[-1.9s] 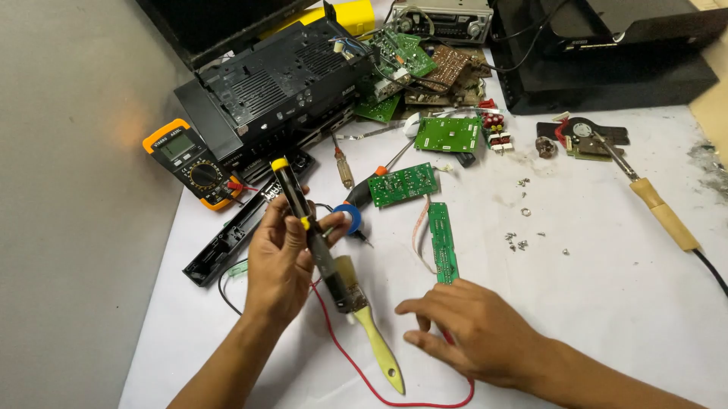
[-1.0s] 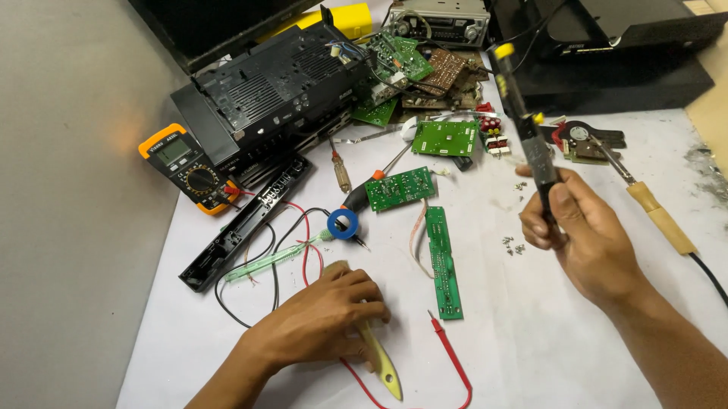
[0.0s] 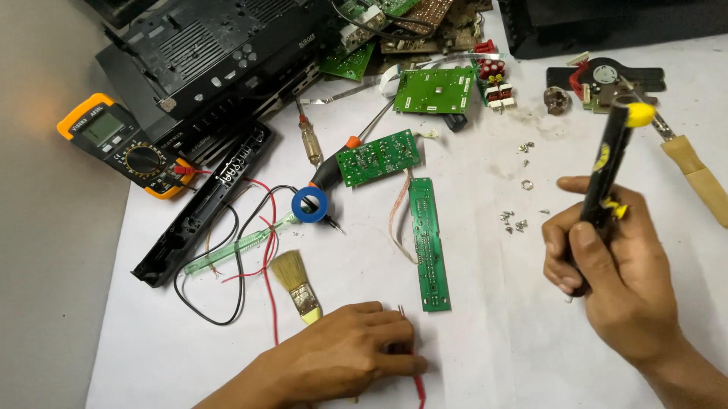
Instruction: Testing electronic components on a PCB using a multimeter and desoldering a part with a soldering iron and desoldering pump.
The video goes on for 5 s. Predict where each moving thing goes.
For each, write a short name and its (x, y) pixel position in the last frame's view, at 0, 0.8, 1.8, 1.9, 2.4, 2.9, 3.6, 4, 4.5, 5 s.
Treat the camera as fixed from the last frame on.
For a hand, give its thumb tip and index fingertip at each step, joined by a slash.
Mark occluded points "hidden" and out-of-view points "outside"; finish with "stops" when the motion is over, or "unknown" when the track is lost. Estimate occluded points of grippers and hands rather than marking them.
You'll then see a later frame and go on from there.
black and yellow desoldering pump: (601, 199) (553, 187) (337, 109) (334, 112) (354, 113) stops
red multimeter probe: (416, 375) hidden (347, 344) (347, 344) (347, 384) (413, 369) (488, 297) (449, 304) (467, 294) (486, 316)
black multimeter probe: (324, 217) (324, 217) (324, 217) (324, 217) (281, 194) (219, 163) (358, 262) (370, 256) (377, 249) (379, 254)
blue solder wire spool: (309, 204) (309, 204) (309, 204) (309, 204) (285, 208) (296, 225) stops
translucent green toothbrush: (237, 247) (237, 247) (237, 247) (237, 247) (237, 247) (237, 247) (265, 218) (267, 271) stops
left hand: (392, 355)/(425, 362) (390, 364)/(356, 356) (252, 213)/(258, 191) (268, 209)/(280, 188) (265, 193)/(262, 184) (147, 200)/(188, 166) (344, 246)/(347, 233) (380, 262)/(376, 241) (392, 265)/(395, 247) (395, 270)/(403, 256)
right hand: (580, 224)/(564, 191) (552, 214)/(532, 159) (360, 121)/(350, 105) (363, 124)/(348, 112) (359, 356)/(344, 355) (426, 370)/(410, 360) (485, 304)/(476, 291) (449, 317)/(441, 313) (466, 304)/(439, 291) (467, 323)/(454, 287)

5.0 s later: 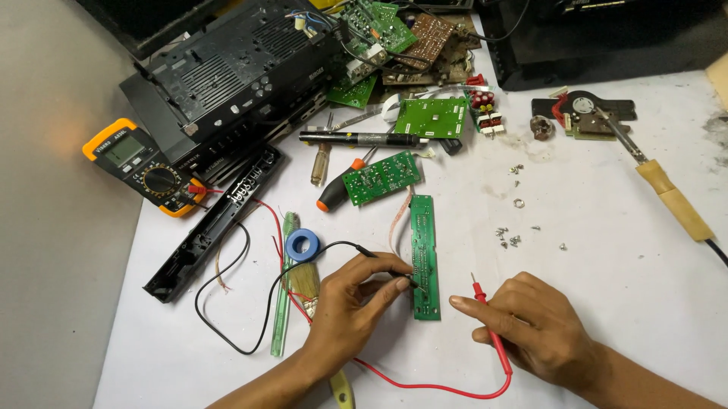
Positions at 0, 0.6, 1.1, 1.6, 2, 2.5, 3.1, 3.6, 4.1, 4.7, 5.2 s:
red multimeter probe: (491, 324) (488, 323) (517, 377) (498, 271) (492, 272) (489, 273) (486, 273) (484, 273) (476, 269) stops
black multimeter probe: (389, 268) (379, 273) (381, 278) (384, 277) (377, 278) (379, 281) (379, 272) stops
translucent green toothbrush: (284, 285) (284, 285) (305, 255) stops
left hand: (405, 283)/(411, 269) (390, 285)/(383, 261) (390, 289)/(389, 274) (394, 287)/(388, 275) (387, 284)/(377, 278) (390, 288)/(382, 281) (390, 279)/(382, 273) stops
right hand: (473, 332)/(461, 298) (481, 320)/(476, 312) (518, 379)/(503, 366) (493, 275)/(484, 266) (483, 277)/(475, 265) (479, 278)/(472, 269) (478, 278)/(469, 268) (475, 278)/(466, 270) (469, 277)/(459, 263) stops

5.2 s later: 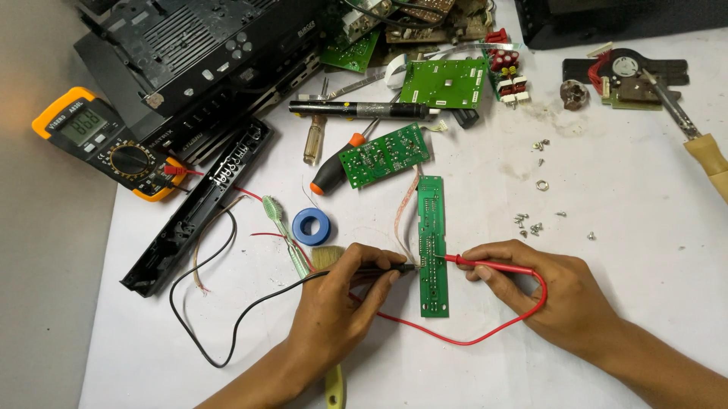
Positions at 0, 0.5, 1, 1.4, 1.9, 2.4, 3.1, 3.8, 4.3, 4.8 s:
red multimeter probe: (490, 265) (489, 259) (489, 258) (496, 252) (491, 248) (491, 248) (492, 249) (492, 249) (491, 248) (489, 224)
right hand: (484, 273)/(470, 259) (485, 267)/(469, 251) (483, 265)/(470, 250) (491, 257)/(476, 243) (487, 256)/(471, 240) (486, 256)/(471, 241) (486, 257)/(470, 241) (487, 256)/(471, 241) (486, 257)/(471, 241) (480, 228)/(467, 213)

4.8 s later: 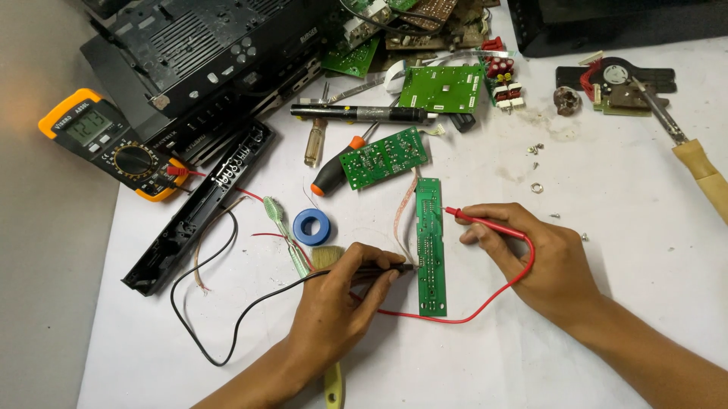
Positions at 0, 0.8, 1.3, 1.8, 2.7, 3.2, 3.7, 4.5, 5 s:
right hand: (478, 228)/(465, 214) (474, 224)/(462, 208) (472, 219)/(461, 210) (468, 218)/(459, 207) (469, 230)/(464, 224) stops

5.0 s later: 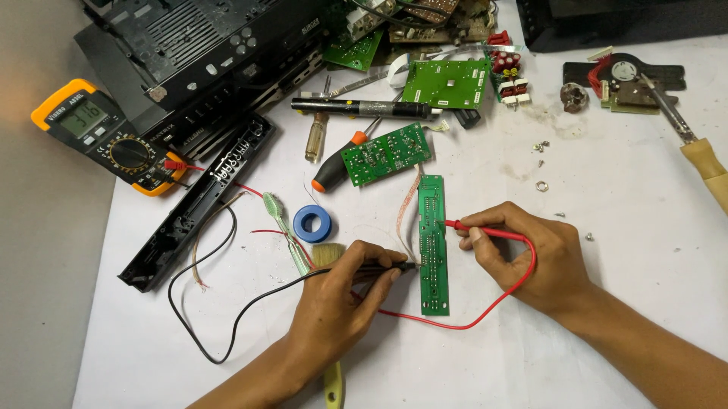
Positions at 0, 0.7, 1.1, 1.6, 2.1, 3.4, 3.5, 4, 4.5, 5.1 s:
red multimeter probe: (487, 231) (480, 232) (478, 230) (478, 230) (481, 232) (479, 235) (479, 235) (479, 236) (487, 227) (484, 216)
right hand: (475, 230)/(468, 226) (470, 233)/(461, 225) (469, 232)/(460, 222) (470, 231)/(461, 221) (470, 233)/(462, 225) (469, 237)/(460, 227) (468, 237)/(459, 227) (469, 237)/(460, 227) (478, 227)/(467, 216) (474, 221)/(464, 206)

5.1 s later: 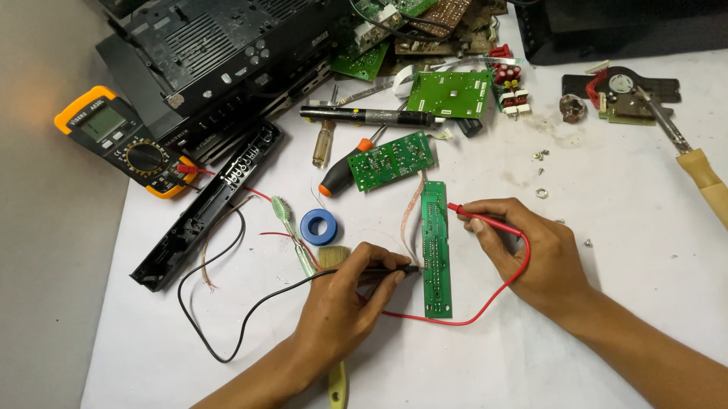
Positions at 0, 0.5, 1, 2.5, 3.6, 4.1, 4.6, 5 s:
red multimeter probe: (486, 220) (483, 219) (484, 219) (468, 213) (496, 306) (488, 305) stops
right hand: (476, 225)/(466, 211) (474, 225)/(465, 212) (474, 225)/(465, 211) (465, 224)/(450, 202) (486, 302)/(478, 304) (477, 304)/(470, 304) stops

